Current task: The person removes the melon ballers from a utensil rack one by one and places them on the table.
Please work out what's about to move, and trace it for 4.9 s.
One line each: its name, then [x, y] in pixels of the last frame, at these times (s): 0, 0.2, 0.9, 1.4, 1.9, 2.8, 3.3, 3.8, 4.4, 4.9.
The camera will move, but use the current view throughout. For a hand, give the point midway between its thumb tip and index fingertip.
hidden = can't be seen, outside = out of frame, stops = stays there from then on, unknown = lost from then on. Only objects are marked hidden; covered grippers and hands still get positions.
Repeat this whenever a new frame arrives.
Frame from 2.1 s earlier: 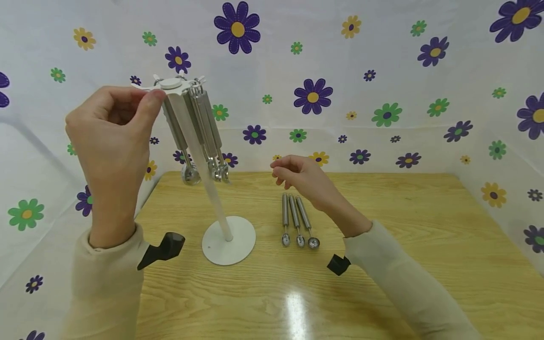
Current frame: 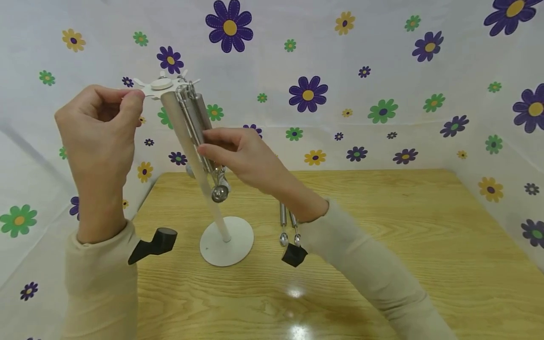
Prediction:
small steel melon baller: [200, 142] [208, 143] [252, 159] [287, 185] [309, 205] [323, 214] [322, 213] [322, 213] [319, 214] [317, 215]
right hand: [204, 145] [210, 144] [252, 162] [285, 184] [305, 201] [319, 208] [320, 207] [320, 206] [317, 206] [314, 207]

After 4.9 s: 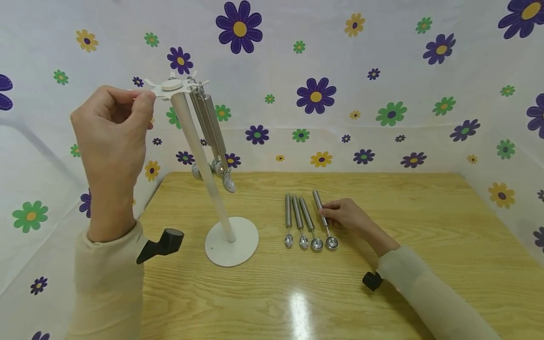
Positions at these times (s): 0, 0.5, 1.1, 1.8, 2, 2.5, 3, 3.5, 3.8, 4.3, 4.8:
large steel melon baller scoop: [216, 137] [216, 137] [216, 137] [216, 137] [216, 137] [216, 137] [216, 137] [212, 142] [220, 143] [227, 142] [233, 143]
right hand: [319, 209] [318, 214] [315, 199] [278, 171] [263, 159] [239, 138] [224, 129] [216, 136] [220, 137] [225, 137] [230, 141]

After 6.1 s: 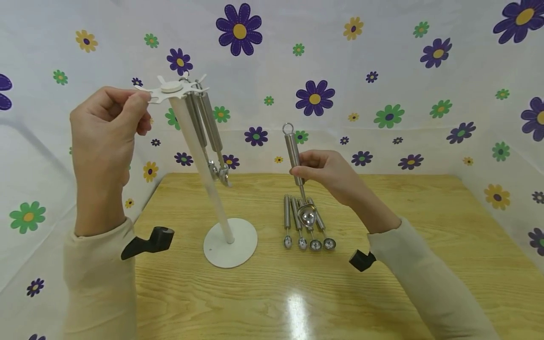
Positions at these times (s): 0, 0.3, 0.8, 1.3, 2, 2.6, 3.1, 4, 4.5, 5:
large steel melon baller scoop: [298, 173] [313, 178] [331, 191] [347, 201] [352, 211] [350, 213] [347, 211] [344, 211] stops
right hand: [293, 170] [308, 174] [325, 186] [341, 194] [347, 205] [345, 204] [342, 202] [339, 200] [337, 204] [337, 205]

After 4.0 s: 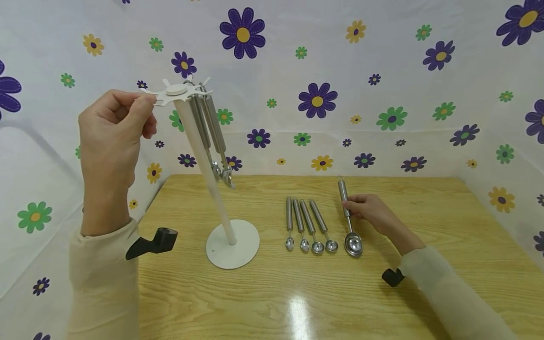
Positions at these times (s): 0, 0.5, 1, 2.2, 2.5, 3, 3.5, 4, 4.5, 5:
large steel melon baller scoop: [217, 137] [217, 137] [217, 137] [217, 137] [217, 137] [217, 137] [217, 137] [217, 137] [218, 141] [227, 146]
left hand: [158, 99] [157, 99] [158, 99] [146, 91] [165, 96] [164, 97] [158, 96] stops
right hand: [341, 202] [340, 206] [340, 207] [326, 184] [310, 174] [272, 157] [245, 147] [231, 136] [218, 138] [224, 143]

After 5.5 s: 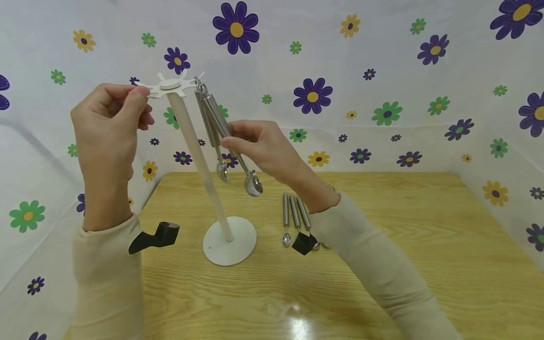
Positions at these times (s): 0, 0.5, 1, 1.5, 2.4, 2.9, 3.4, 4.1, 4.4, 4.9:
large steel melon baller scoop: [230, 142] [250, 147] [283, 164] [306, 177] [332, 187] [347, 195] [360, 200] [364, 203] [362, 206] [358, 206]
right hand: [226, 138] [246, 148] [278, 162] [300, 174] [327, 184] [342, 189] [355, 191] [358, 195] [356, 197] [353, 197]

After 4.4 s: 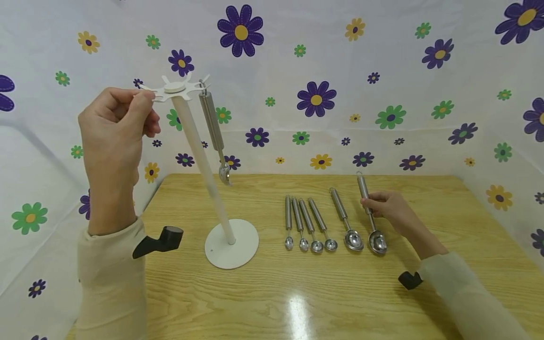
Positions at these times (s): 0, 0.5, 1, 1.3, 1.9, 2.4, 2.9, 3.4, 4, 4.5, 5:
large steel melon baller scoop: [368, 211] [363, 211] [362, 213] [361, 214] [360, 215] [352, 194] stops
right hand: [359, 200] [356, 201] [354, 205] [353, 208] [352, 207] [356, 199] [329, 184] [287, 166] [252, 144] [231, 128] [215, 126]

